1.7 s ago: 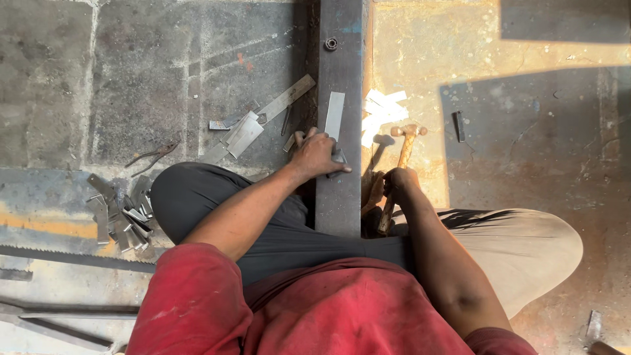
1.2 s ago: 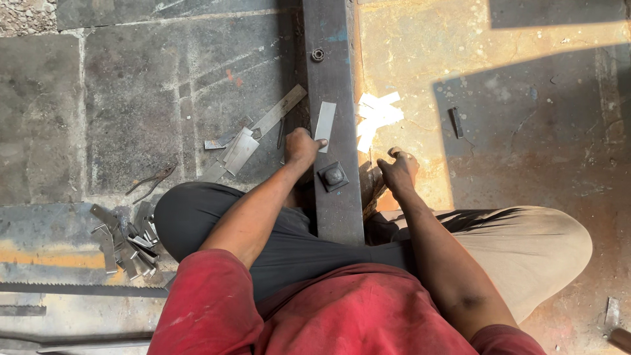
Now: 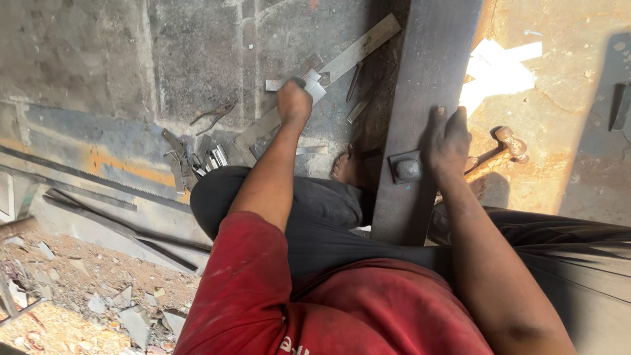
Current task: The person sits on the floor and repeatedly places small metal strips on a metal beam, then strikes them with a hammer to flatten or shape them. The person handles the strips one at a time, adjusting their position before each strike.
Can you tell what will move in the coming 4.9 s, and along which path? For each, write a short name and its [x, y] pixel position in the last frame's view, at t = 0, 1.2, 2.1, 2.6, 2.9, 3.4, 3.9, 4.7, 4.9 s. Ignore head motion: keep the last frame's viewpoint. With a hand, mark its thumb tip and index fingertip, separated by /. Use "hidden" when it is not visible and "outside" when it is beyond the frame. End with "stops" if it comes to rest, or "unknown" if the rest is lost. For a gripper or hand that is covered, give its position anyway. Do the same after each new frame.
ball-peen hammer with wooden handle: [492, 156] [492, 156] [492, 156] [492, 156] [492, 156] [492, 156] [487, 191] [573, 143] outside
square steel block with domed top: [406, 168] [406, 168] [406, 168] [406, 168] [406, 168] [404, 199] [432, 116] [435, 87] [434, 91]
small flat metal strip: [313, 89] [364, 165] [406, 253] [398, 200] [423, 174] [411, 165] stops
left hand: [300, 89]/[302, 81] [398, 134]/[385, 106] [438, 177]/[421, 156] [404, 159]/[393, 124] [396, 227]/[404, 186] [397, 220]/[405, 197] [430, 138]/[439, 108] [443, 116]/[425, 77] [441, 118]/[422, 79]
right hand: [439, 106]/[444, 118] [453, 121]/[448, 123] [488, 192]/[501, 192] [465, 159]/[464, 170] [447, 161]/[443, 165] [435, 151]/[451, 164] [442, 208]/[455, 207] [519, 196]/[587, 164] [539, 204]/[592, 198]

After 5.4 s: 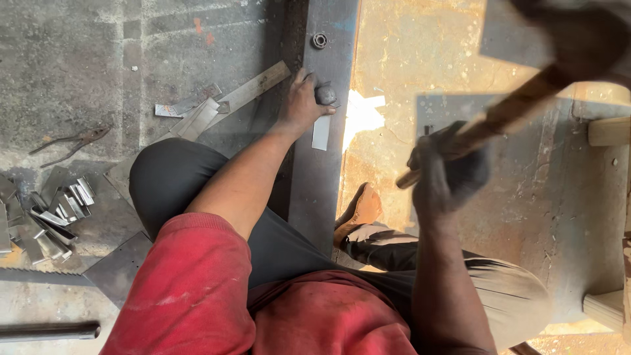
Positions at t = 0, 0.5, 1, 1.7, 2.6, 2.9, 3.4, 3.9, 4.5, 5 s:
ball-peen hammer with wooden handle: [518, 103] [405, 116] [360, 148] [360, 151] [367, 170] [350, 198] stops
square steel block with domed top: [324, 96] [331, 98] [320, 115] [322, 131] [326, 184] [321, 198] stops
small flat metal strip: [321, 128] [321, 128] [321, 128] [321, 128] [321, 128] [355, 110] [349, 118] hidden hidden hidden
small flat metal strip: hidden hidden hidden hidden hidden hidden hidden [218, 90] [217, 105] [256, 99]
left hand: [334, 111]/[320, 84] [340, 115]/[324, 90] [329, 136]/[315, 100] [327, 148]/[320, 111] [329, 194]/[331, 168] [343, 156]/[342, 127] [342, 175]/[344, 159] [210, 94]/[210, 93] [212, 118]/[202, 118] [258, 105]/[248, 103]
right hand: [419, 142]/[436, 138] [378, 163]/[382, 158] [355, 169]/[361, 180] [355, 179]/[361, 185] [357, 200]/[357, 196] [363, 166]/[375, 159] [353, 131]/[346, 134] [334, 120]/[344, 133] [344, 114]/[354, 129] [332, 123]/[345, 136]

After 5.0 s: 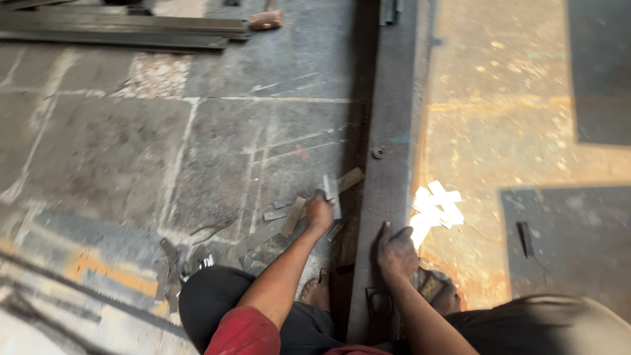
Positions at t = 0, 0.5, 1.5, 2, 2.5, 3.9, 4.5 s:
ball-peen hammer with wooden handle: [430, 284] hidden hidden hidden [430, 262] [504, 232] [484, 225]
square steel block with domed top: [380, 301] [380, 301] [389, 294] [393, 301] [390, 213] [386, 200] [385, 203]
small flat metal strip: [332, 196] [375, 226] [378, 209] stops
left hand: [334, 201]/[327, 198] [385, 228]/[367, 218] [380, 305]/[395, 281] [389, 320]/[395, 292] [392, 229]/[385, 210] [388, 214]/[376, 188] [386, 219]/[376, 193]
right hand: [389, 225]/[404, 238] [401, 233]/[412, 241] [376, 275]/[393, 277] [386, 285]/[402, 281] [425, 259]/[437, 258] [464, 242]/[462, 251] [446, 237]/[453, 248]

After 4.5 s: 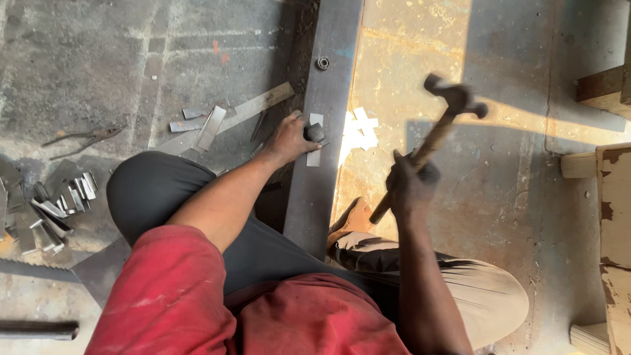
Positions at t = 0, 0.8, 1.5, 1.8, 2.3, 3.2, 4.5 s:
ball-peen hammer with wooden handle: [433, 140] [513, 160] [380, 175] [439, 181] [371, 182] [342, 191] [342, 191]
square steel block with domed top: [315, 133] [323, 144] [319, 146] [320, 148] [321, 155] [306, 213] [306, 213]
small flat metal strip: [314, 140] [314, 140] [314, 140] [314, 140] [314, 140] [315, 139] [329, 153]
left hand: [320, 149]/[308, 122] [328, 160]/[314, 129] [322, 158]/[319, 132] [325, 162]/[318, 140] [324, 169]/[319, 144] [303, 125]/[293, 118] [329, 130]/[287, 106]
right hand: [396, 155]/[404, 165] [441, 152]/[449, 176] [361, 188]/[365, 194] [383, 178]/[387, 191] [352, 197]/[356, 204] [342, 166]/[344, 171] [339, 162]/[332, 173]

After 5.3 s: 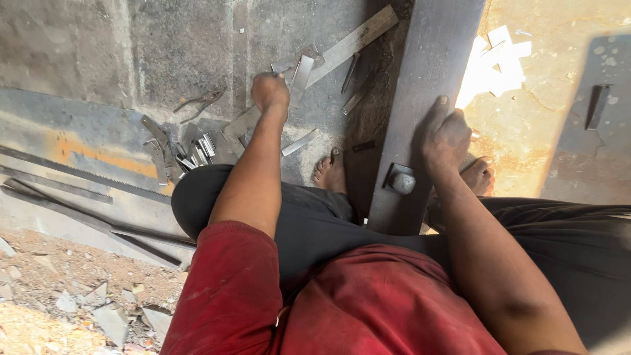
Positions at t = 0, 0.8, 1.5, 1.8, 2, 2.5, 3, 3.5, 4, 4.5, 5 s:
ball-peen hammer with wooden handle: [461, 134] [461, 134] [461, 134] [461, 134] [461, 134] [434, 152] [433, 152] [457, 143] [558, 108] [457, 106] outside
square steel block with domed top: [400, 180] [400, 180] [400, 180] [400, 180] [400, 180] [400, 180] [390, 183] [399, 158] [428, 63] [419, 58] [420, 72]
small flat metal strip with rusty side: [302, 73] [315, 80] [303, 103] [300, 101] [290, 92] [409, 93] [402, 107] stops
left hand: [281, 75]/[281, 78] [321, 100]/[305, 96] [304, 103]/[299, 102] [294, 103]/[291, 100] [299, 94]/[295, 93] [421, 99]/[404, 86] [389, 206]/[397, 175] [397, 180]/[400, 149] [429, 83]/[423, 46] [427, 84]/[415, 41] [423, 97]/[412, 54]
right hand: [443, 98]/[446, 123] [442, 97]/[444, 122] [444, 98]/[447, 120] [444, 101]/[446, 121] [445, 101]/[445, 118] [434, 146]/[445, 161] [402, 178]/[404, 176] [446, 144]/[449, 150] [534, 138]/[520, 129] [457, 117]/[455, 119] [569, 215]/[527, 177]

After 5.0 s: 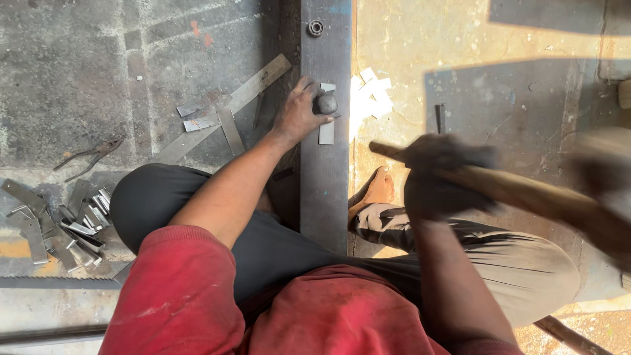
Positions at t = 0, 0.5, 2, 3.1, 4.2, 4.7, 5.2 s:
ball-peen hammer with wooden handle: [523, 194] [570, 177] [359, 158] [347, 190] stops
square steel block with domed top: [326, 104] [321, 118] [322, 167] stops
small flat metal strip with rusty side: [326, 115] [326, 115] [341, 109] [337, 124] [334, 115] [365, 93] hidden
left hand: [330, 123]/[317, 92] [328, 133]/[317, 108] [324, 153]/[329, 142] [322, 114]/[278, 82] [315, 97]/[265, 75] [245, 70]/[240, 75] [224, 107]/[217, 111]
right hand: [449, 168]/[419, 155] [514, 154]/[499, 168] [354, 160]/[361, 164] [355, 137]/[346, 145] [354, 133]/[346, 145] [357, 129]/[347, 139] [352, 121]/[356, 136]

